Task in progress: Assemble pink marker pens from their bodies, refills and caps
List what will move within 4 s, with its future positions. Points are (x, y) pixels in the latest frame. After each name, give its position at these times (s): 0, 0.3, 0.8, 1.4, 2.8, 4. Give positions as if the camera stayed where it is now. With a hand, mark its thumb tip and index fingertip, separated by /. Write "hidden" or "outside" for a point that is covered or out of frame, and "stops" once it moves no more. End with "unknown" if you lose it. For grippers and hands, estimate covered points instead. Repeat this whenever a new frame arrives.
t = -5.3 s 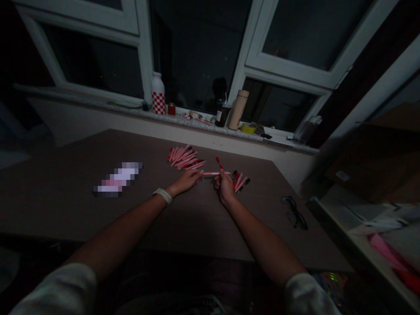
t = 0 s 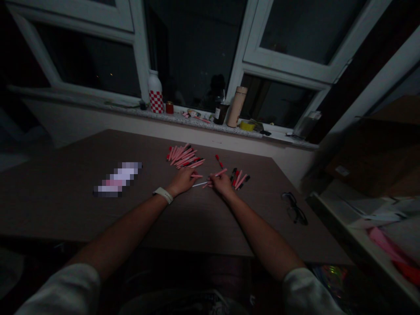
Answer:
pink pen barrel: (220, 172) (221, 173) (220, 171) (222, 170) (210, 175) (214, 175)
left hand: (200, 177)/(199, 177) (199, 176)/(201, 170) (203, 179)/(203, 177) (204, 184)/(206, 184) (200, 180)/(200, 179) (191, 171)/(193, 173)

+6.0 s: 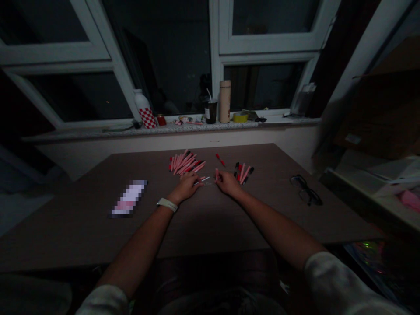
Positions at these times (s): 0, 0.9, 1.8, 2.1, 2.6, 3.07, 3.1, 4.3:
left hand: (202, 184)/(201, 183) (199, 171)/(202, 171) (208, 174)/(208, 174) (206, 175)/(208, 175) (209, 183)/(211, 184) (207, 183)/(207, 182) (207, 183)/(207, 182) (205, 173)/(204, 171)
right hand: (216, 182)/(215, 179) (213, 171)/(216, 166) (209, 180)/(208, 178) (215, 171)/(216, 172) (221, 168)/(220, 169) (217, 170)/(218, 172) (217, 170)/(217, 172) (209, 181)/(208, 182)

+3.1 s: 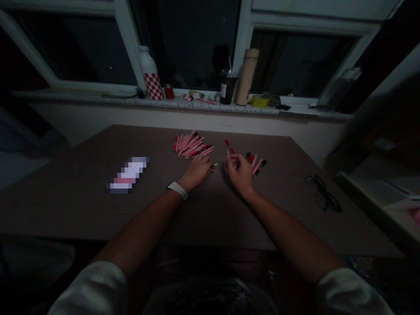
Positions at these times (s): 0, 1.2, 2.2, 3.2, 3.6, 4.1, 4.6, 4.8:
left hand: (213, 170)/(213, 169) (215, 159)/(213, 157) (215, 161)/(212, 159) (216, 164)/(214, 162) (215, 162)/(214, 161) (216, 164)/(214, 161) (216, 164)/(215, 162) (217, 166)/(216, 165)
right hand: (228, 158)/(228, 160) (217, 168)/(216, 169) (219, 167)/(218, 167) (220, 163)/(219, 167) (220, 163)/(220, 165) (221, 161)/(220, 167) (220, 162)/(220, 167) (218, 165)/(219, 168)

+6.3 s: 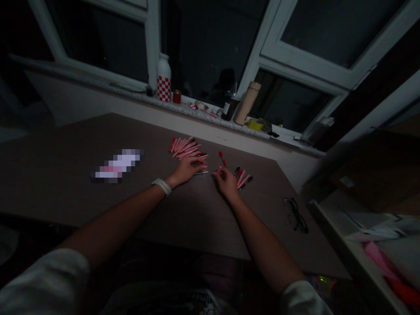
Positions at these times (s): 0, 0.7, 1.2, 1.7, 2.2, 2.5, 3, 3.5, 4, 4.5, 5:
left hand: (208, 168)/(206, 165) (206, 165)/(203, 163) (207, 165)/(204, 164) (207, 165)/(205, 163) (206, 164)/(205, 162) (207, 164)/(205, 163) (207, 164)/(207, 162) (209, 164)/(212, 161) (204, 159)/(207, 155) (198, 170)/(199, 171) (198, 172)/(199, 172)
right hand: (214, 173)/(216, 171) (216, 167)/(225, 167) (215, 167)/(223, 169) (211, 169)/(215, 169) (215, 167)/(222, 165) (220, 166)/(228, 163) (213, 169)/(222, 170) (212, 169)/(219, 169) (212, 168)/(214, 167) (221, 166)/(228, 162) (221, 167)/(227, 162)

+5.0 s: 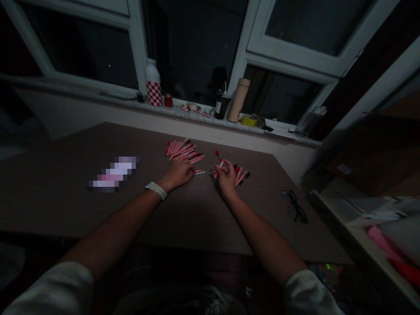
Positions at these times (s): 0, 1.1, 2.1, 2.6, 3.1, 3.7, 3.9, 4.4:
pink pen barrel: (220, 166) (212, 171) (210, 170) (211, 170) (213, 171) (212, 171) (211, 173) (211, 175)
left hand: (195, 173)/(196, 174) (200, 166)/(204, 165) (202, 165)/(199, 165) unknown
right hand: (216, 166)/(222, 161) (206, 172)/(208, 168) (207, 170)/(205, 169) (210, 169)/(209, 169) (209, 171)/(209, 170) (206, 175)/(206, 173) (204, 176)/(205, 176) (204, 176)/(204, 178)

